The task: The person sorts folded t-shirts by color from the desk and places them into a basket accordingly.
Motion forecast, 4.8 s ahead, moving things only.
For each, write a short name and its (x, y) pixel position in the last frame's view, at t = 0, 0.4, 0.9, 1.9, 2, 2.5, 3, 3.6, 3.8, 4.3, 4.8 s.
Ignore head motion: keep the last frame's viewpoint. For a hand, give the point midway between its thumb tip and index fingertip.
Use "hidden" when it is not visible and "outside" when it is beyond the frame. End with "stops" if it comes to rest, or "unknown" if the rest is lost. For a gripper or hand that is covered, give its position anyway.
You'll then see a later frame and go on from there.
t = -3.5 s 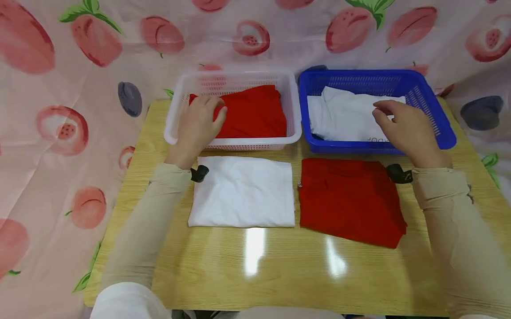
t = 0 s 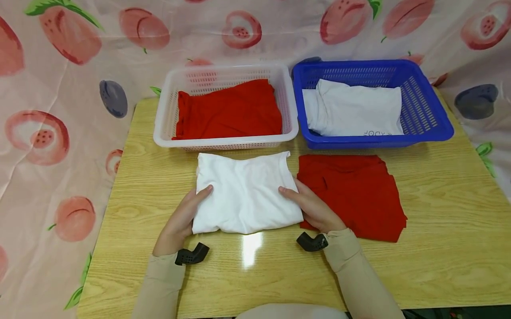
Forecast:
folded white t-shirt: (246, 193) (247, 193) (248, 194) (253, 191) (254, 190) (254, 187) stops
right hand: (279, 181) (281, 179) (280, 182) (291, 174) (292, 174) (296, 172) (299, 171) (307, 165) (308, 165) (302, 170) (299, 170)

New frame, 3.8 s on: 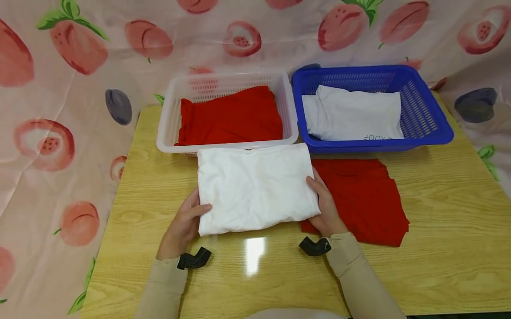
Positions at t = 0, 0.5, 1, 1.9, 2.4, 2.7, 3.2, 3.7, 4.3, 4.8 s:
folded white t-shirt: (257, 189) (255, 189) (253, 189) (256, 183) (256, 174) (255, 164) (254, 141) (267, 124) (286, 118) (285, 111)
left hand: (215, 192) (214, 191) (215, 189) (215, 186) (214, 180) (212, 171) (203, 146) (212, 124) (233, 114) (232, 107)
right hand: (308, 169) (302, 174) (299, 173) (303, 170) (306, 160) (307, 148) (313, 124) (328, 106) (347, 99) (340, 102)

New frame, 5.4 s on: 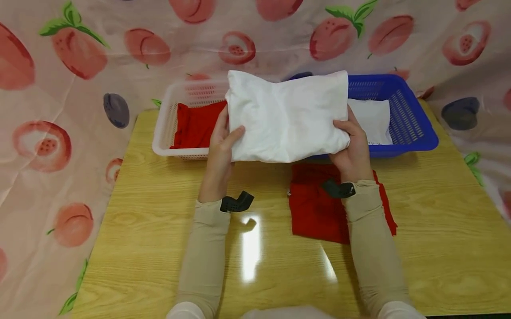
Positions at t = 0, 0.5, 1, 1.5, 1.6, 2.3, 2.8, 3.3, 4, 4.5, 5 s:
folded white t-shirt: (288, 119) (307, 118) (325, 116) (338, 112) (340, 111) (346, 109) (344, 110) (342, 112) (342, 114) (345, 116) (346, 120)
left hand: (240, 113) (263, 115) (286, 115) (298, 110) (299, 110) (303, 111) (313, 112) (319, 117) stops
right hand: (336, 108) (350, 106) (367, 103) (379, 100) (380, 99) (385, 95) (380, 98) (373, 102) (370, 105) (384, 101) (387, 105)

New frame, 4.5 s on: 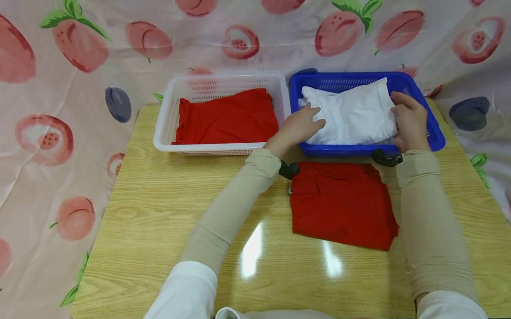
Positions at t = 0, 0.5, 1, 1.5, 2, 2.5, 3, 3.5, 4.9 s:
left hand: (323, 114) (325, 114) (324, 121) (323, 136) (319, 166) (302, 175) (290, 175) (287, 176) (292, 182)
right hand: (391, 99) (394, 104) (405, 108) (390, 125) (386, 151) (392, 158) (388, 162) (387, 166) (379, 172)

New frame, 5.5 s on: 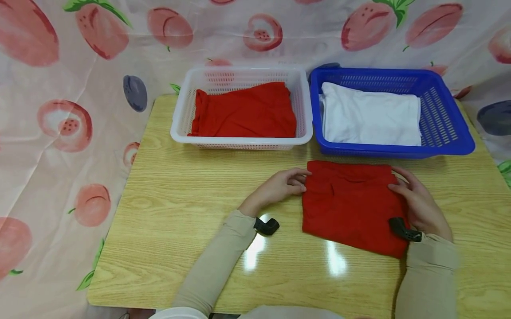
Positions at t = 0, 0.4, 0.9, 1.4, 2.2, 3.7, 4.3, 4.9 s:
folded red t-shirt: (354, 207) (340, 199) (330, 196) (330, 196) (330, 200) (331, 199) (331, 199) (335, 196)
left hand: (310, 181) (298, 171) (291, 165) (289, 167) (294, 186) (301, 180) (300, 179) (299, 169)
right hand: (390, 175) (377, 170) (369, 171) (370, 178) (367, 179) (367, 178) (366, 179) (376, 176)

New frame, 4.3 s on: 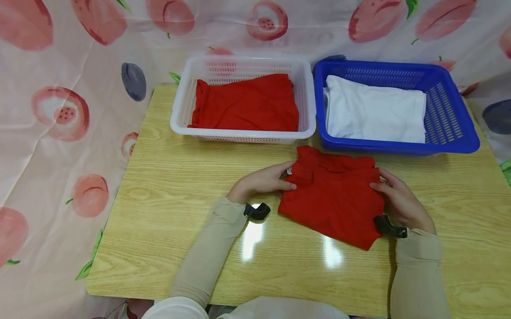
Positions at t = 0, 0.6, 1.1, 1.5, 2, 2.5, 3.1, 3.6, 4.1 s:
folded red t-shirt: (333, 196) (338, 192) (342, 193) (346, 186) (337, 172) (330, 169) (316, 159) (305, 152) (300, 145)
left hand: (302, 174) (302, 164) (306, 164) (307, 160) (295, 145) (292, 141) (277, 131) (265, 124) (257, 122)
right hand: (369, 175) (379, 174) (388, 173) (395, 172) (382, 168) (376, 169) (354, 169) (319, 181) (318, 170)

